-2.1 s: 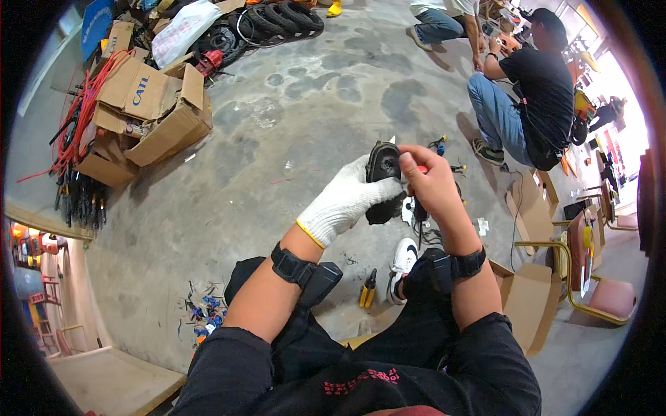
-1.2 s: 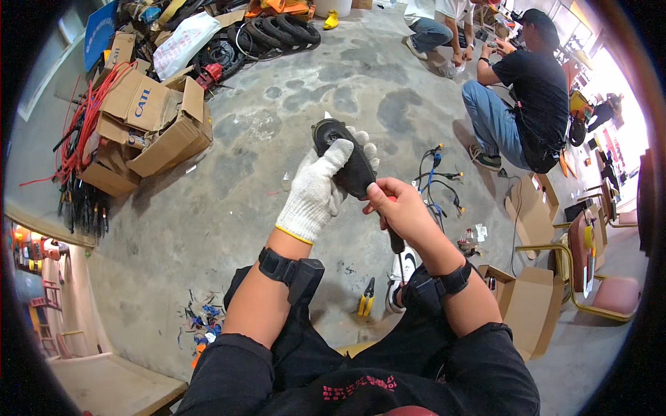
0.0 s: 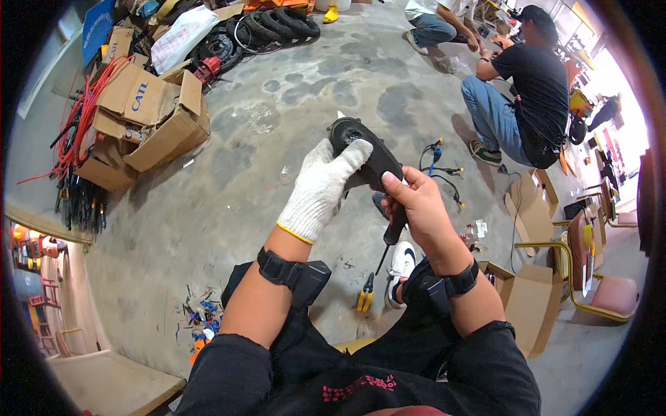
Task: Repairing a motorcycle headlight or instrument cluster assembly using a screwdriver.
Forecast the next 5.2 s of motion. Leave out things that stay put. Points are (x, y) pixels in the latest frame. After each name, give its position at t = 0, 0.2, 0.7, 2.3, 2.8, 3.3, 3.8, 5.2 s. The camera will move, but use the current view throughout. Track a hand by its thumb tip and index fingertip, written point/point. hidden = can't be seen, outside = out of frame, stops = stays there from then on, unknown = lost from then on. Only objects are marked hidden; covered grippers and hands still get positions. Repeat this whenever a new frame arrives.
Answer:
black oval lamp housing assembly: (367, 154) (364, 156) (368, 166) (374, 179) (379, 191) (385, 204) (385, 210) (266, 185)
screwdriver with black and red handle: (394, 229) (399, 226) (401, 229) (411, 203) (411, 214) (409, 216) (401, 222) hidden
left hand: (364, 144)/(362, 141) (363, 145)/(361, 140) (371, 156)/(369, 147) (389, 172)/(385, 165) (398, 186)/(395, 185) (396, 202)/(396, 200) (389, 213)/(390, 211) (241, 169)/(255, 175)
right hand: (385, 177)/(382, 181) (382, 175)/(381, 177) (379, 184)/(378, 185) (414, 147)/(405, 142) (399, 159)/(394, 163) (399, 166)/(394, 162) (398, 167)/(388, 166) (345, 253)/(352, 254)

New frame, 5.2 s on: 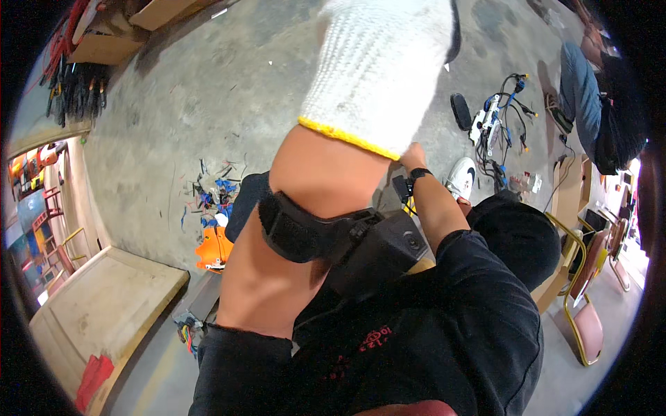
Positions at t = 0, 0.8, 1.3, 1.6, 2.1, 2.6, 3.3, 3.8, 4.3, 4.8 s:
black oval lamp housing assembly: (455, 36) (444, 31) (459, 26) (467, 35) (503, 30) (573, 91) (570, 97) (562, 94) (555, 99) (554, 118)
screwdriver with black and red handle: hidden hidden hidden hidden (483, 101) (628, 215) (576, 136) (570, 143) (563, 153) (570, 167)
left hand: outside/(424, 11) outside outside outside (522, 15)/(507, 10) (592, 106)/(573, 82) (587, 120)/(588, 86) (559, 115)/(567, 80) (550, 116)/(563, 84) (546, 137)/(556, 103)
right hand: (399, 146)/(405, 148) (393, 149)/(400, 148) (398, 150)/(402, 148) (399, 148)/(401, 148) (485, 56)/(481, 62) (636, 149)/(633, 141) (594, 82)/(592, 75) (583, 102)/(584, 97) (574, 104)/(570, 95) (571, 126)/(571, 109)

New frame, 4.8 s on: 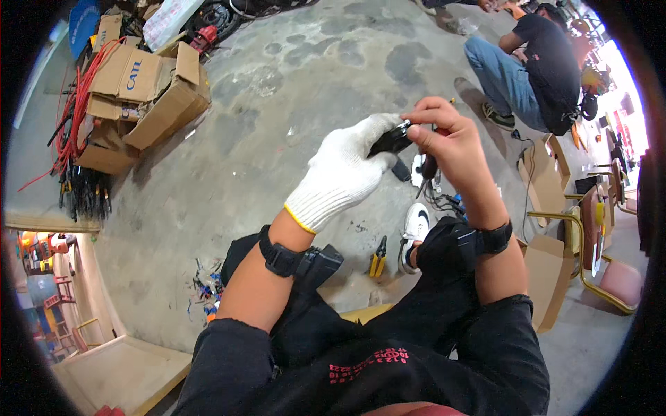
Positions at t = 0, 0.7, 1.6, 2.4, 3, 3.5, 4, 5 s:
black oval lamp housing assembly: (391, 140) (392, 162) (358, 151) (350, 110) (356, 114) (360, 116) (349, 119) (350, 119)
screwdriver with black and red handle: (429, 167) (435, 187) (427, 137) (444, 104) (451, 96) (451, 96) (440, 103) (439, 104)
left hand: (391, 160)/(393, 126) (403, 178)/(420, 134) (359, 125)/(342, 103) (362, 121)/(353, 92) (373, 123)/(363, 98) (368, 125)/(360, 104) (355, 133)/(353, 102) (363, 135)/(357, 105)
right hand: (409, 134)/(405, 121) (398, 143)/(408, 126) (480, 99)/(469, 106) (468, 91)/(478, 82) (479, 86)/(492, 78) (478, 86)/(490, 77) (483, 89)/(468, 85) (493, 94)/(469, 83)

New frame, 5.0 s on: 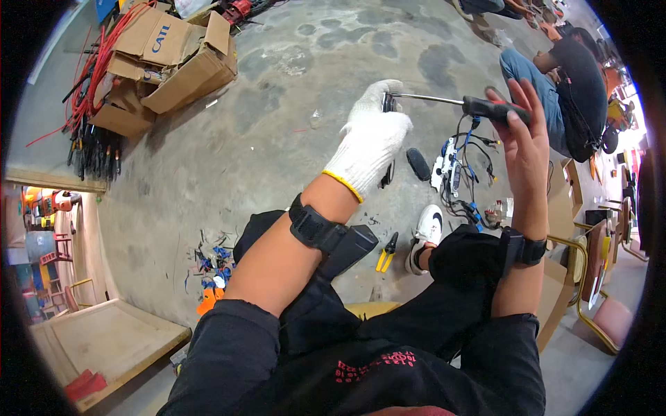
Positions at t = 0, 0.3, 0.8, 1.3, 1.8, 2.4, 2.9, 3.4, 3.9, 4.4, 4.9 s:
black oval lamp housing assembly: (388, 106) (388, 101) (394, 106) (389, 109) (390, 119) (385, 137) (386, 116) (381, 111) (377, 102) stops
screwdriver with black and red handle: (479, 107) (474, 109) (482, 109) (478, 115) (469, 122) (473, 109) (475, 110) (470, 108) (467, 108) (457, 108) (462, 114)
left hand: (400, 125)/(397, 94) (396, 121)/(391, 89) (401, 125)/(399, 93) (402, 125)/(401, 89) (401, 132)/(400, 92) (400, 130)/(395, 93) (400, 131)/(397, 94) (397, 129)/(390, 92) (387, 121)/(380, 85) (378, 116)/(374, 78) (375, 114)/(376, 78)
right hand: (533, 107)/(510, 92) (528, 106)/(511, 92) (530, 115)/(521, 91) (516, 105)/(502, 109) (499, 112)/(488, 120) (518, 113)/(513, 91) (514, 115)/(511, 96) (510, 113)/(515, 89) (509, 112)/(510, 89) (506, 107)/(496, 99) (492, 113)/(487, 116)

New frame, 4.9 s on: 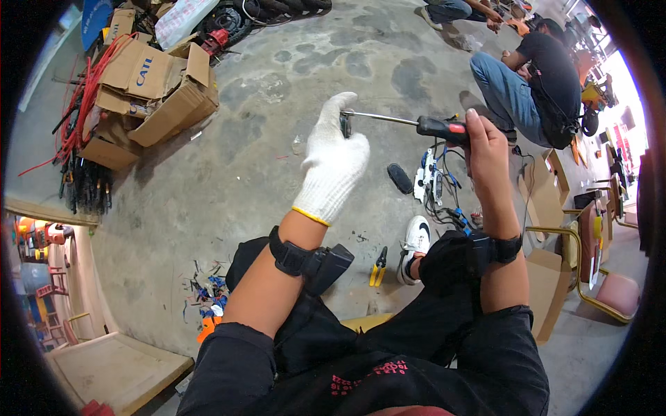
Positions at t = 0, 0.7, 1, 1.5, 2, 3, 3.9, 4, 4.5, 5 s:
black oval lamp housing assembly: (346, 128) (338, 125) (335, 130) (340, 131) (338, 130) (344, 130) (294, 126) (293, 121) (303, 118) (347, 124)
screwdriver with black and red handle: (431, 127) (423, 125) (417, 120) (425, 128) (422, 125) (425, 186) hidden hidden hidden (399, 168)
left hand: (349, 138)/(348, 103) (348, 140)/(341, 104) (347, 141)/(338, 107) (350, 144)/(342, 107) (340, 148)/(337, 112) (323, 90)/(338, 93) (241, 81)/(278, 84) (241, 77)/(280, 80) (262, 65)/(303, 73) (315, 62)/(357, 81)
right hand: (459, 121)/(455, 125) (454, 119)/(451, 127) (449, 130)/(462, 105) (456, 121)/(452, 125) (452, 135)/(457, 117) (419, 152)/(420, 159) (353, 237)/(357, 234) (351, 240)/(355, 237) (353, 222)/(357, 225) (383, 126)/(383, 131)

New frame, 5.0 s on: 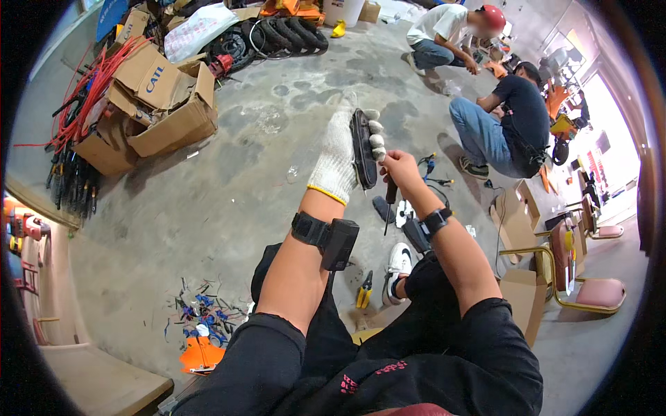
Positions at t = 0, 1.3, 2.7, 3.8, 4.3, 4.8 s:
black oval lamp housing assembly: (363, 149) (396, 169) (397, 180) (396, 186) (386, 182) (376, 171)
screwdriver with black and red handle: (391, 192) (429, 165) (433, 174) (426, 196) (433, 186) (425, 152)
left hand: (345, 98)/(374, 116) (401, 131)/(410, 149) (409, 140)/(414, 164) (412, 138)/(419, 164) (397, 134)/(399, 155) (371, 122)/(375, 142)
right hand: (380, 157)/(379, 161) (410, 157)/(411, 152) (412, 170)/(415, 162) (407, 169)/(409, 155) (456, 134)/(446, 142) (444, 144)/(451, 128)

